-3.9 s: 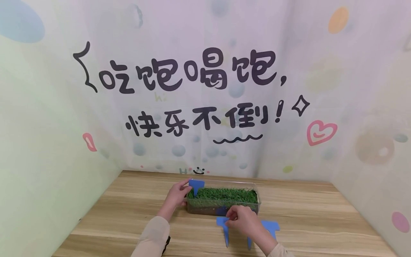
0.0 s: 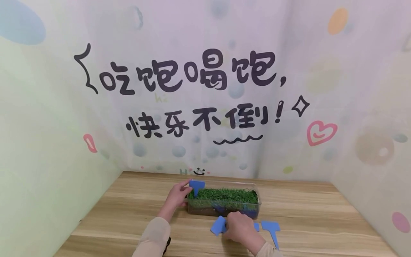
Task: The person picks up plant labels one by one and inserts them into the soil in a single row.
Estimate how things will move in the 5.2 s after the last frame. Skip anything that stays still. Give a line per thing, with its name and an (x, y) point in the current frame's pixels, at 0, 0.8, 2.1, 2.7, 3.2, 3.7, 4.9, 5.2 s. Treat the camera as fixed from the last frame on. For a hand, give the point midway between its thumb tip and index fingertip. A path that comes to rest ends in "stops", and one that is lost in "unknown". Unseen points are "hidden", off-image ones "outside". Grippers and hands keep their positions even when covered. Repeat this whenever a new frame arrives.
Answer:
blue T-shaped plant label: (221, 226) (220, 225) (220, 221) (219, 219) (219, 217) (219, 214) (216, 202) (215, 200)
right hand: (228, 232) (224, 234) (223, 229) (223, 226) (222, 224) (222, 222) (219, 210) (219, 208)

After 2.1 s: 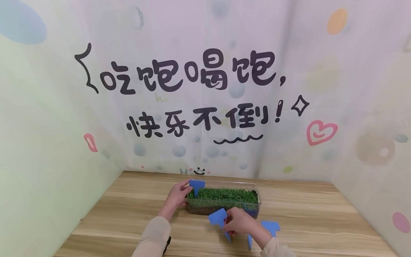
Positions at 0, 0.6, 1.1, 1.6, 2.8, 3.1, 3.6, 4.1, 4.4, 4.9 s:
blue T-shaped plant label: (220, 221) (220, 218) (219, 217) (219, 213) (216, 202) (215, 200) (215, 195) (216, 189) (217, 183) (220, 181)
right hand: (223, 228) (223, 226) (223, 224) (223, 222) (220, 210) (219, 208) (218, 202) (217, 195) (218, 189) (218, 185)

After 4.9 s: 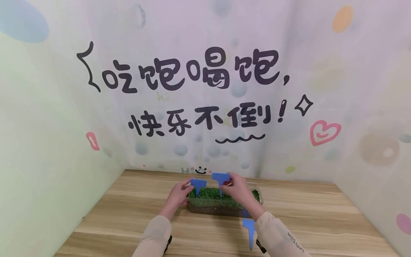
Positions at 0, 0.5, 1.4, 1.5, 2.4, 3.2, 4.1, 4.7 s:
blue T-shaped plant label: (221, 181) (221, 181) (220, 181) (220, 181) (216, 185) stops
right hand: (219, 184) (219, 183) (217, 183) (217, 183) (214, 187) (215, 192) (222, 188) (228, 188)

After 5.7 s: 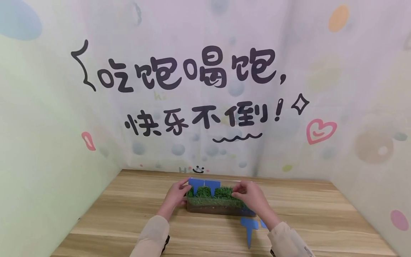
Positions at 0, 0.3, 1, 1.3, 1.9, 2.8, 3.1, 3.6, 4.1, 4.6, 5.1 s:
blue T-shaped plant label: (249, 228) (249, 228) (249, 228) (249, 228) (249, 228) (249, 228) (248, 228) (245, 227) (242, 228) (244, 224) (242, 215)
right hand: (232, 193) (233, 193) (240, 197) (244, 202) (247, 216) (253, 234) (250, 236) (254, 231) (254, 236) (249, 234) (245, 224)

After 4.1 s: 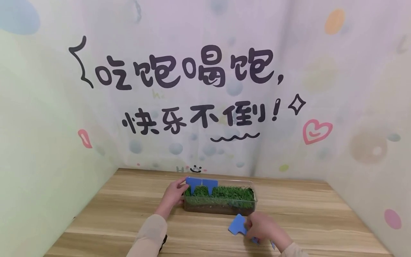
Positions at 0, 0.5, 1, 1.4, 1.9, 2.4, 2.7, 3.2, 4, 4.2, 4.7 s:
blue T-shaped plant label: (240, 226) (241, 223) (240, 214) (239, 204) (239, 196) (238, 184) (236, 180) (230, 180) (228, 185) stops
right hand: (251, 235) (246, 233) (242, 222) (241, 213) (239, 204) (237, 190) (235, 184) (229, 183) (229, 188) stops

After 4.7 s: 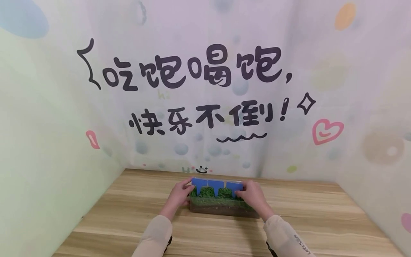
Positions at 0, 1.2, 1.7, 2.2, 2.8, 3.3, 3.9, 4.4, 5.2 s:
right hand: (235, 193) (238, 190) (240, 188) (246, 188) (257, 193) (264, 197) (269, 206) (272, 213) (275, 224)

